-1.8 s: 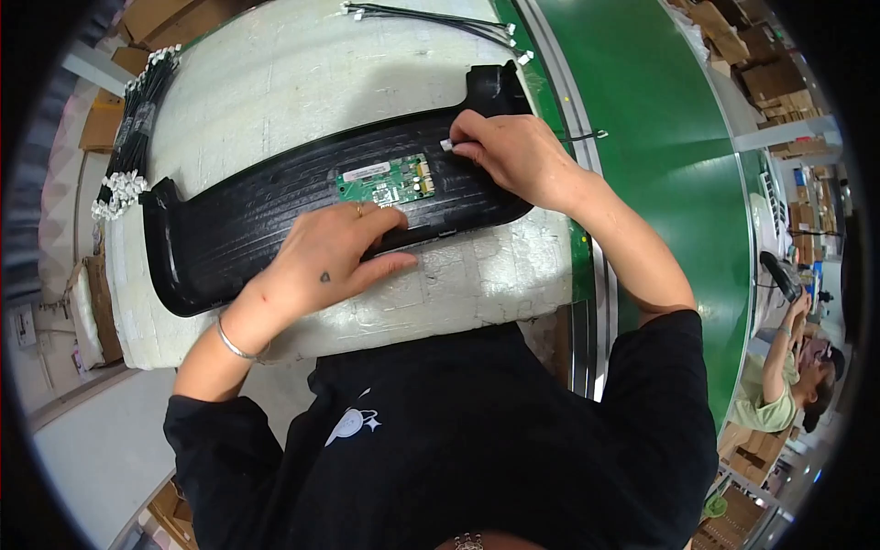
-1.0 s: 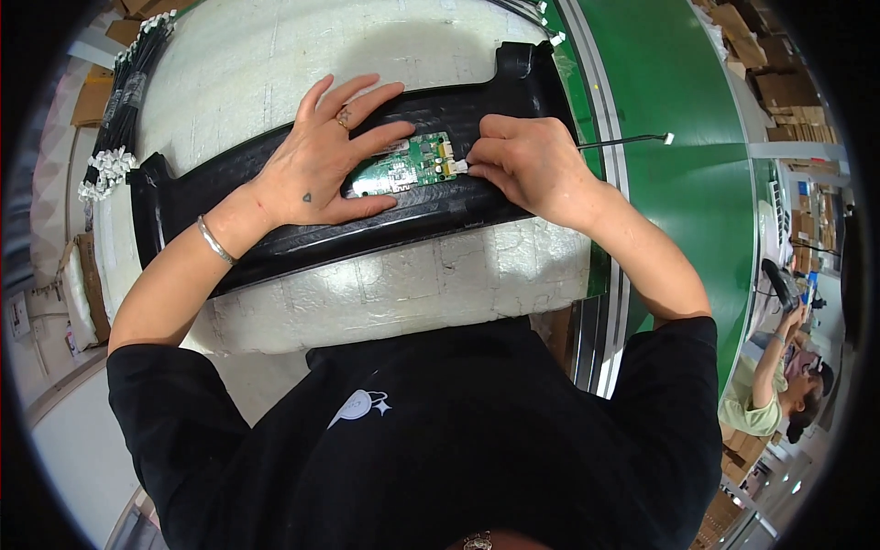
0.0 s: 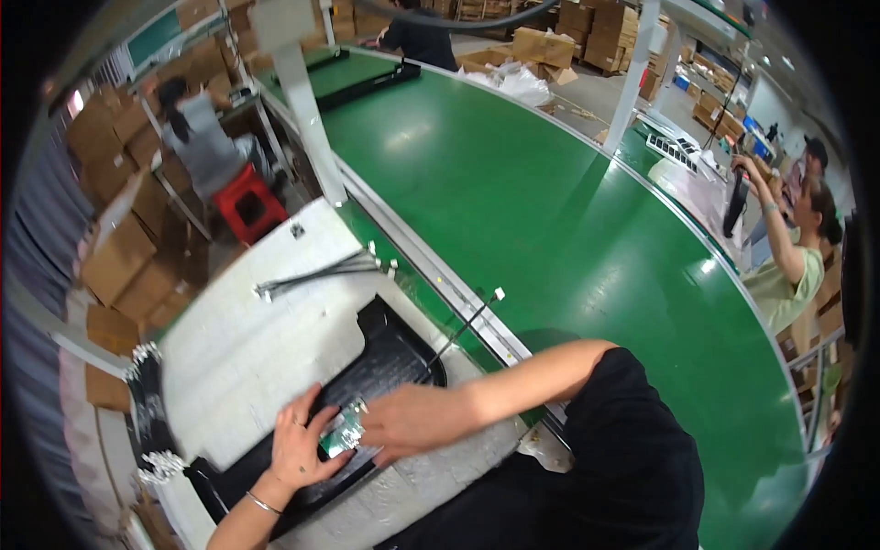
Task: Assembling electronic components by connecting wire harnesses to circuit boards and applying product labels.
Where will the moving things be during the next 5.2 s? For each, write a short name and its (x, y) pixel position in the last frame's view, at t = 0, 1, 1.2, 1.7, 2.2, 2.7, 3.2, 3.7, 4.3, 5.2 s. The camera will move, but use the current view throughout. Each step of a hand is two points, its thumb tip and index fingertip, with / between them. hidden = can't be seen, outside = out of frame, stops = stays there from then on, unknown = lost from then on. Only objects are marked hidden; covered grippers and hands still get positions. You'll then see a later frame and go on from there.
black plastic housing with circuit board: (330, 429) (495, 154) stops
black wire harness with white connectors: (443, 351) (573, 190) stops
black wire harness with white connectors: hidden hidden hidden hidden hidden (337, 279) (328, 284) (323, 287) (329, 290) (355, 280)
left hand: (346, 453)/(334, 410) (359, 344)/(355, 320) (363, 333)/(358, 321) (369, 320)/(354, 334) (247, 293)/(265, 296) (243, 297)/(252, 292) (250, 300)/(258, 295) (240, 296)/(251, 293) (225, 312)/(252, 307) (280, 292)/(299, 291)
right hand: (393, 452)/(380, 439) (426, 178)/(426, 151) (332, 263)/(318, 245) (295, 279)/(293, 272) (293, 288)/(285, 285) (284, 301)/(283, 292) (276, 310)/(277, 305) (259, 305)/(261, 302) (244, 332)/(254, 330) (286, 314)/(285, 315)

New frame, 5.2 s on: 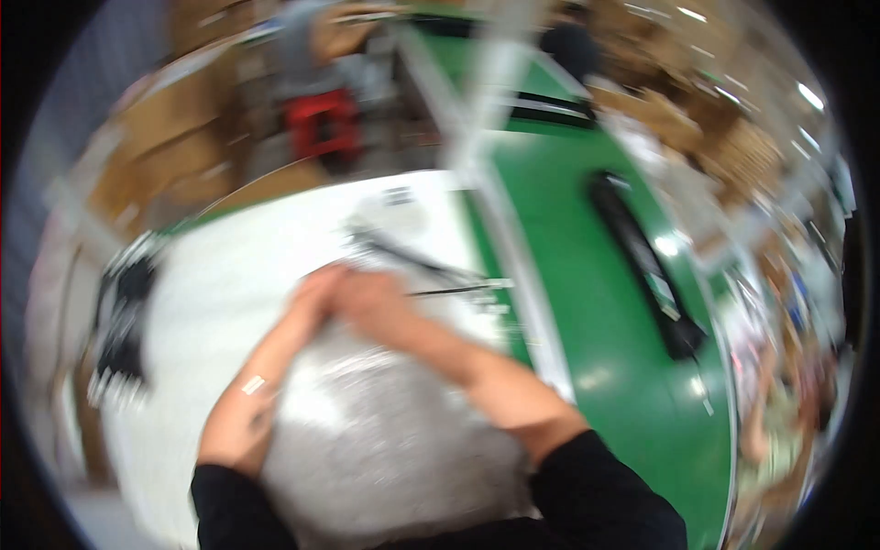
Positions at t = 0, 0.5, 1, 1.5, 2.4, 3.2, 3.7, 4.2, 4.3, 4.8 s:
black plastic housing with circuit board: (547, 110) (547, 110) (547, 110) (547, 110) (547, 110) (547, 110) (529, 141) (551, 165) (577, 203) (430, 537)
black wire harness with white connectors: (433, 291) (410, 300) (403, 291) (439, 287) hidden (397, 291) (566, 213) (637, 271) (654, 287) (523, 468)
left hand: (334, 269)/(355, 273) (319, 275)/(339, 281) (298, 261)/(318, 272) (351, 261)/(361, 264) (376, 260)/(384, 257) (297, 263)/(320, 261) (302, 258)/(321, 259) (310, 264)/(329, 258) (339, 262)/(358, 255) (283, 434)/(293, 434)
right hand: (336, 302)/(333, 302) (320, 309)/(319, 301) (312, 305)/(306, 296) (347, 288)/(334, 278) (362, 276)/(350, 265) (328, 306)/(321, 302) (502, 172)/(504, 170) (543, 206)/(547, 186) (581, 267)/(589, 251) (512, 477)/(523, 450)

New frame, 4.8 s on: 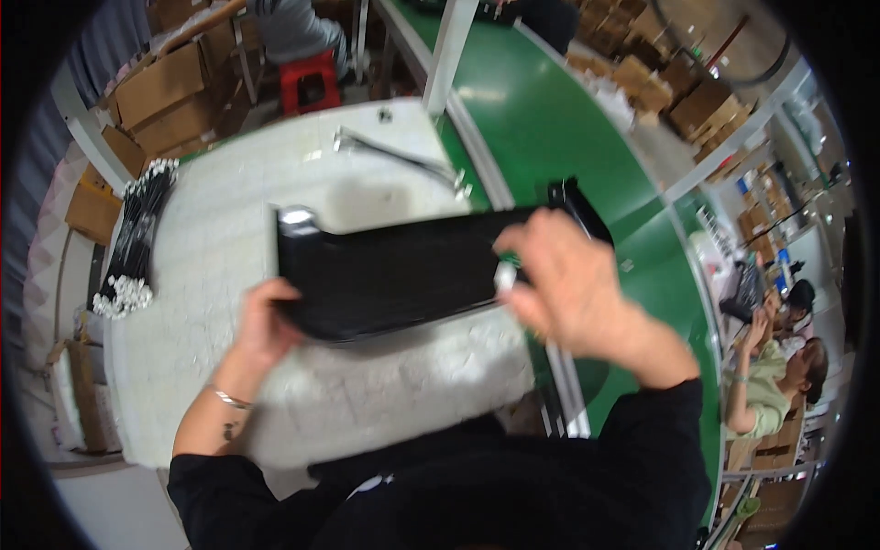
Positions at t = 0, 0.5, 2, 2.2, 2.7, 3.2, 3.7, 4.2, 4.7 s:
black plastic housing with circuit board: (426, 275) (326, 365) (330, 375) (326, 376) (323, 370) (335, 351) (555, 184) (597, 149) (597, 149)
black wire harness with white connectors: (509, 275) (477, 276) (449, 323) (444, 340) (447, 334) (503, 330) (654, 273) (664, 219) (664, 219)
black wire harness with white connectors: hidden hidden hidden hidden hidden hidden hidden (393, 159) (447, 134)
left hand: (290, 286)/(299, 285) (199, 331)/(201, 308) (335, 379)/(339, 311) (330, 380)/(337, 316) (330, 370)/(345, 309) (344, 383)/(355, 318) (354, 278)/(345, 228) (387, 187)/(374, 159) (346, 168)/(342, 158)
right hand: (500, 293)/(506, 247) (409, 284)/(419, 276) (405, 361)/(408, 358) (406, 370)/(410, 363) (410, 357)/(409, 352) (418, 402)/(418, 392) (594, 251)/(607, 255) (384, 136)/(388, 129) (378, 122)/(383, 121)

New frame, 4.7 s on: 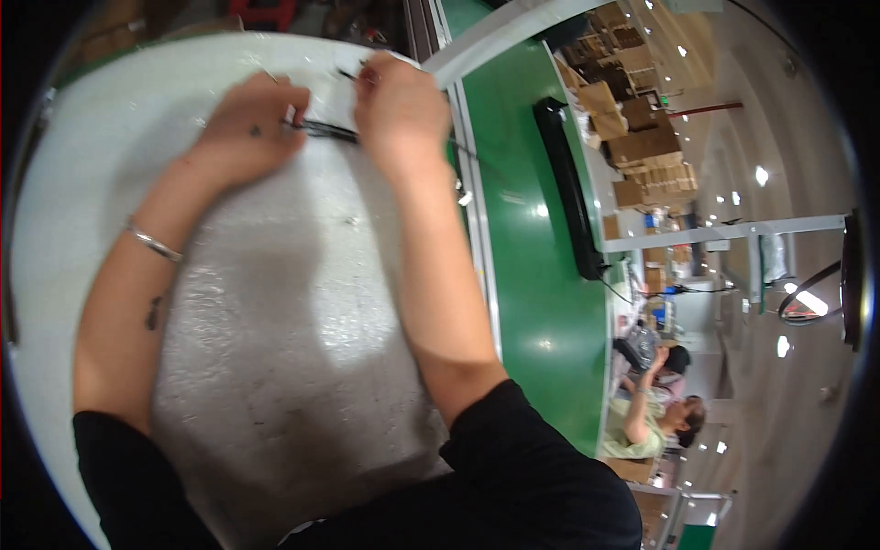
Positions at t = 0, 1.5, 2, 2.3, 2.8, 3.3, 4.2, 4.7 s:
black wire harness with white connectors: (454, 143) (327, 65) (362, 103) (390, 87) (364, 33) outside hidden outside
left hand: (289, 136)/(288, 120) (292, 143)/(279, 122) (318, 146)/(325, 85) (325, 169)/(324, 117) (377, 85)/(363, 111) outside/(475, 48) outside outside
right hand: (364, 84)/(369, 84) (320, 50)/(329, 73) (371, 29)/(352, 18) (441, 30)/(422, 18) outside outside/(592, 32) (525, 4)/(578, 7) (507, 17)/(565, 19)

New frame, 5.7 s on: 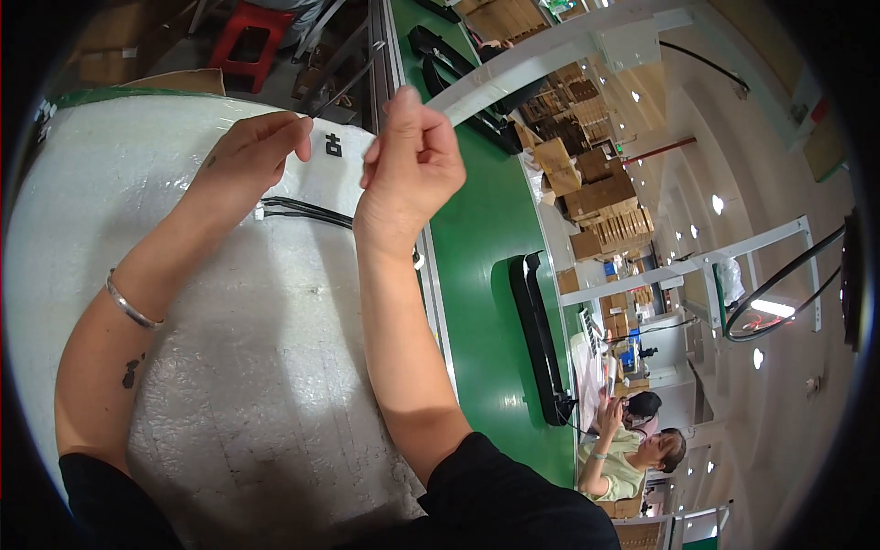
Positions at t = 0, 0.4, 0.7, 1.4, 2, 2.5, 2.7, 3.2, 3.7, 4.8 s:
black wire harness with white connectors: (337, 99) (314, 148) (339, 128) (320, 110) (339, 142) (305, 139) (284, 137) (362, 122) (355, 117) (408, 158)
left hand: (309, 120)/(293, 162) (322, 151)/(311, 145) (308, 119)/(297, 115) (319, 75)/(281, 120) (311, 117)/(330, 91) (309, 129)/(324, 111) (299, 132)/(312, 111) (328, 70)/(308, 127) (338, 72)/(308, 123) (365, 152)/(370, 153)
right hand: (407, 100)/(388, 106) (341, 107)/(349, 123) (368, 109)/(381, 133) (337, 110)/(363, 119) (295, 155)/(337, 68) (293, 178)/(342, 72) (281, 181)/(320, 74) (336, 149)/(367, 108) (323, 128)/(350, 107) (365, 117)/(357, 130)

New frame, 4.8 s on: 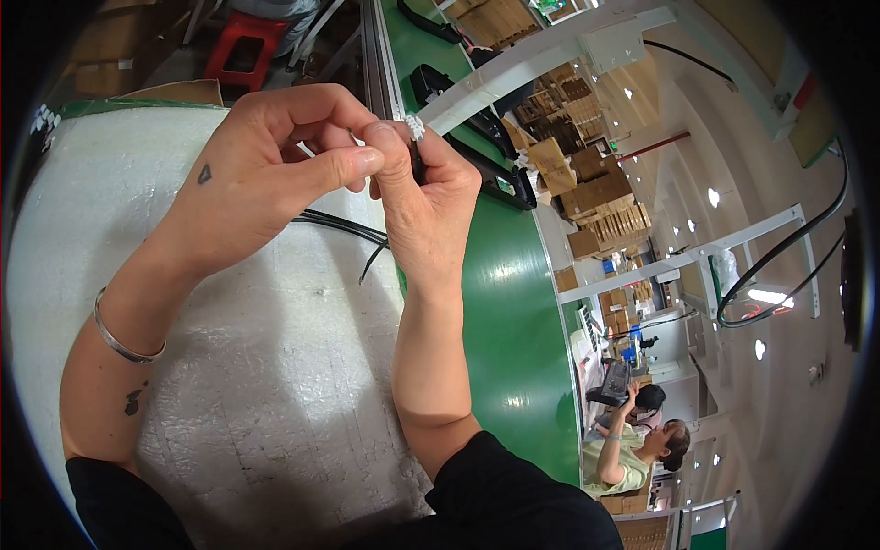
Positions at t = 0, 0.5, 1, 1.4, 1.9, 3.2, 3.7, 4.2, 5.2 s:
black plastic housing with circuit board: (490, 179) (490, 179) (490, 179) (490, 179) (486, 182) (300, 526) (317, 532) (299, 519) (373, 507)
black wire harness with white connectors: (410, 162) (374, 230) (329, 222) (312, 298) (499, 247) (478, 413) (444, 450) (433, 464) (408, 456)
left hand: (371, 157)/(375, 158) (374, 161)/(377, 155) (390, 204)/(384, 184) (397, 206)/(393, 176) (302, 256)/(314, 215) unknown
right hand: (369, 124)/(361, 137) (387, 121)/(353, 160) (411, 160)/(357, 139) (411, 161)/(361, 140) (456, 203)/(475, 193) (394, 446)/(397, 435) (386, 490)/(398, 491) (381, 501)/(387, 501) (362, 547)/(369, 529)

